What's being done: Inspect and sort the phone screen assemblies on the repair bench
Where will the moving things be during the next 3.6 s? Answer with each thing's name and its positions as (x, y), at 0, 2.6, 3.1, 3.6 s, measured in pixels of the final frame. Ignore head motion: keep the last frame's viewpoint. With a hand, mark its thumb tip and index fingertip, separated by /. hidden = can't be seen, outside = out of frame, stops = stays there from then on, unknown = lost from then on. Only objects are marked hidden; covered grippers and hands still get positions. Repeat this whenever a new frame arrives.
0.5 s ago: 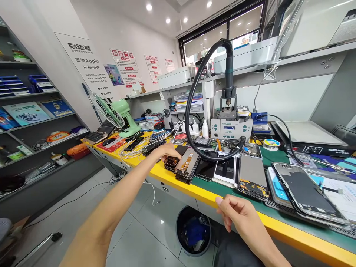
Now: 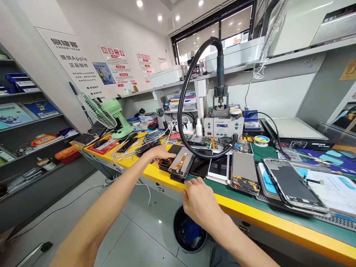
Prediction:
left hand: (176, 157)/(167, 157) (173, 180)/(172, 183) (178, 180)/(169, 181) (180, 176)/(166, 170)
right hand: (188, 191)/(185, 193) (175, 154)/(180, 154) unknown

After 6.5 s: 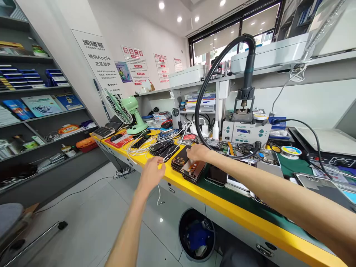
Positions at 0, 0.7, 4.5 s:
left hand: (166, 166)/(166, 162) (153, 150)/(154, 151) (160, 157)/(158, 151)

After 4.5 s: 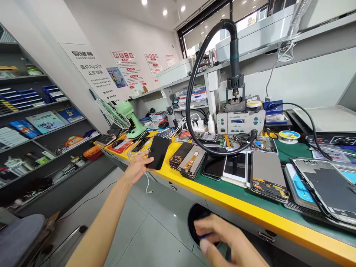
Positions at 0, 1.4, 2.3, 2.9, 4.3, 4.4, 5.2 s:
black phone screen assembly: hidden (194, 193) (193, 204) (196, 201) (192, 199) (193, 200) (176, 191)
smudged black phone screen assembly: (158, 152) (215, 203) (226, 192) (228, 193) (224, 197) (223, 198) (217, 228)
left hand: (155, 158)/(153, 153) (189, 212)/(190, 198) (183, 222)/(185, 207) (186, 219)/(188, 204) (179, 210)/(185, 191) (180, 211)/(186, 191) (167, 200)/(174, 185)
right hand: (201, 236)/(196, 223) (227, 218)/(226, 221) (237, 203)/(242, 213) (240, 204)/(240, 213) (234, 204)/(238, 216) (233, 204)/(233, 213) (226, 229)/(232, 236)

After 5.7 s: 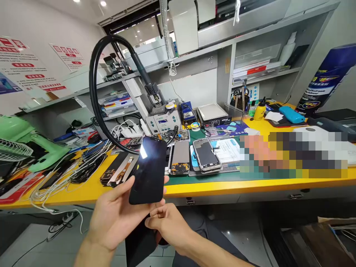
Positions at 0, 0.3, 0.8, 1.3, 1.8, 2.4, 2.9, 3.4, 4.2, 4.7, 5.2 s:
black phone screen assembly: (149, 171) (170, 153) (201, 152) (205, 150) stops
smudged black phone screen assembly: (140, 242) (141, 226) (141, 217) (144, 222) (148, 214) (143, 213) (143, 211) (142, 208) (149, 206) (147, 210) (126, 226)
left hand: (135, 178)/(152, 168) (164, 153)/(178, 153) (207, 154)/(192, 143) (215, 154)/(198, 146) (165, 148)/(160, 146) (129, 217)/(135, 221) (129, 217)/(132, 225) (129, 214)/(133, 217) (137, 209)/(139, 210) (136, 214)/(137, 214) (104, 228)/(131, 199)
right hand: (148, 227)/(155, 227) (149, 225)/(154, 224) (151, 230)/(158, 227) (149, 232)/(155, 226) (156, 214)/(161, 217) (151, 212)/(147, 223) (151, 212)/(146, 217) (156, 205)/(150, 215) (161, 209)/(142, 234) (164, 200)/(147, 223) (132, 266)/(137, 230)

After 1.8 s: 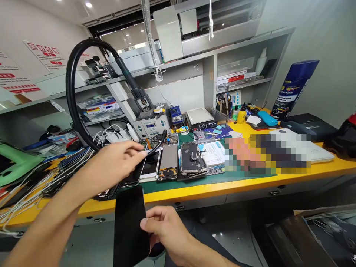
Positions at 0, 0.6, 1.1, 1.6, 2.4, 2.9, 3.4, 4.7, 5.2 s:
smudged black phone screen assembly: (131, 226) (125, 225) (125, 223) (125, 219) (134, 216) (131, 221) (105, 242) (154, 138) (167, 139)
left hand: (150, 155)/(145, 152) (110, 232)/(117, 235) (109, 232)/(113, 240) (110, 228)/(114, 231) (120, 221)/(122, 223) (118, 227)/(120, 227) (77, 248)/(113, 211) (138, 125)/(163, 121) (154, 122)/(168, 119)
right hand: (140, 225)/(146, 228) (135, 224)/(130, 236) (135, 223)/(129, 229) (140, 215)/(133, 227) (147, 218)/(125, 249) (151, 208)/(131, 236) outside/(117, 245) (163, 160)/(160, 172) (174, 151)/(179, 162)

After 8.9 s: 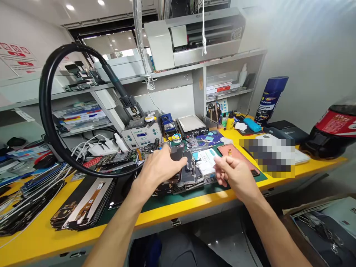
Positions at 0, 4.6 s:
left hand: (185, 156)/(171, 152) outside

